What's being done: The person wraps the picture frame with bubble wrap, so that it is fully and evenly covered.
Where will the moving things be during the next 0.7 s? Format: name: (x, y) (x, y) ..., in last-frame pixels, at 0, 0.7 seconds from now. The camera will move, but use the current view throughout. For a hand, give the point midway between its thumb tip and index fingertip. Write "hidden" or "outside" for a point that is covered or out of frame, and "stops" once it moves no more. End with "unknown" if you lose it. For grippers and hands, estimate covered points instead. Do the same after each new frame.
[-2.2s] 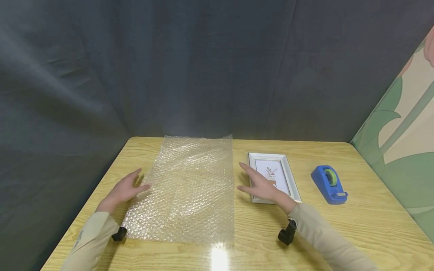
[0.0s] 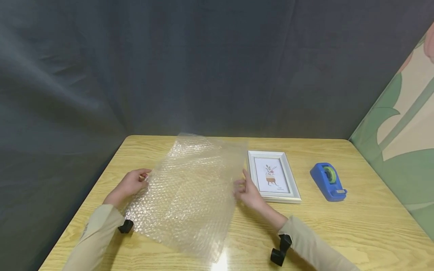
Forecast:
left hand: (155, 176) (146, 186)

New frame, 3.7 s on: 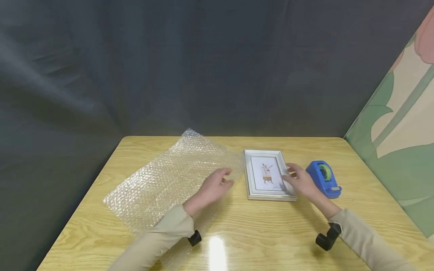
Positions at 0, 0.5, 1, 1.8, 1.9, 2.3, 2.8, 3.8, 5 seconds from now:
white picture frame: (267, 174) (268, 175) (273, 185) (276, 187) (277, 188) (279, 186) (266, 176) (211, 168) (185, 176)
left hand: (237, 176) (256, 192) (260, 201) (262, 189) (262, 190) (265, 187) (250, 177) (194, 172) (170, 181)
right hand: (289, 170) (295, 180) (300, 189) (301, 186) (303, 187) (305, 186) (294, 177) (239, 172) (210, 181)

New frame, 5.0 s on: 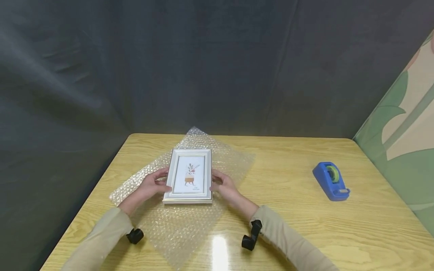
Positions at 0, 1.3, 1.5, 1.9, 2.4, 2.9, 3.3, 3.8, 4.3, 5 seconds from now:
clear bubble wrap sheet: (188, 187) (188, 187) (188, 187) (188, 187) (188, 187) (187, 186) (183, 185) (193, 186) (194, 186) (197, 186)
white picture frame: (190, 175) (190, 178) (191, 177) (191, 177) (191, 176) (191, 176) (190, 177) (199, 182) stops
left hand: (175, 179) (175, 191) (175, 190) (176, 189) (175, 179) (177, 177) (177, 179) (184, 183) (178, 166) (190, 178)
right hand: (215, 179) (213, 190) (213, 190) (213, 188) (210, 206) (195, 234) (192, 224) (206, 197) (210, 177) (212, 179)

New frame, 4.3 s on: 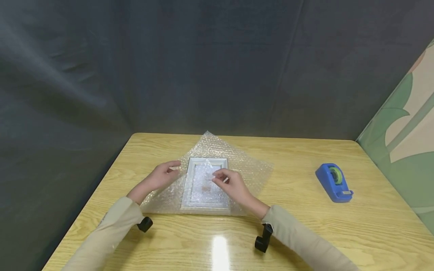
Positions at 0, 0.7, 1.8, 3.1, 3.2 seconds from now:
left hand: (185, 167) (197, 179) (195, 180) (199, 181) (199, 182)
right hand: (217, 178) (219, 180) (227, 182) (232, 147) (232, 146)

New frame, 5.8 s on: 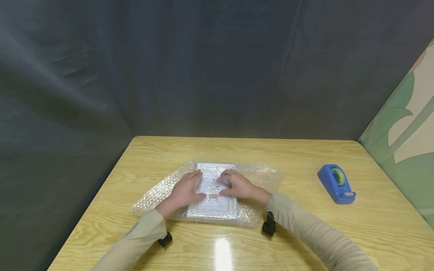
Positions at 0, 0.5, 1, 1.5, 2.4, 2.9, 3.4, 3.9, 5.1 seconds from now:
left hand: (209, 184) (219, 187) stops
right hand: (222, 188) (226, 185) (259, 171) (285, 170) (288, 172) (278, 177) (264, 169) (237, 168) (222, 182)

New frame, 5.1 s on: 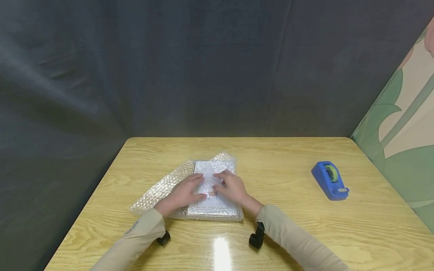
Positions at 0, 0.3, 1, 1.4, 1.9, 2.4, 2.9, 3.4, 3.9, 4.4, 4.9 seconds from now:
clear bubble wrap sheet: (204, 190) (204, 190) (205, 190) (205, 190) (205, 189) (206, 189) (206, 189) (205, 189) (205, 189) (209, 189) (213, 188)
right hand: (218, 181) (216, 183) (218, 185) (227, 178) (225, 180) unknown

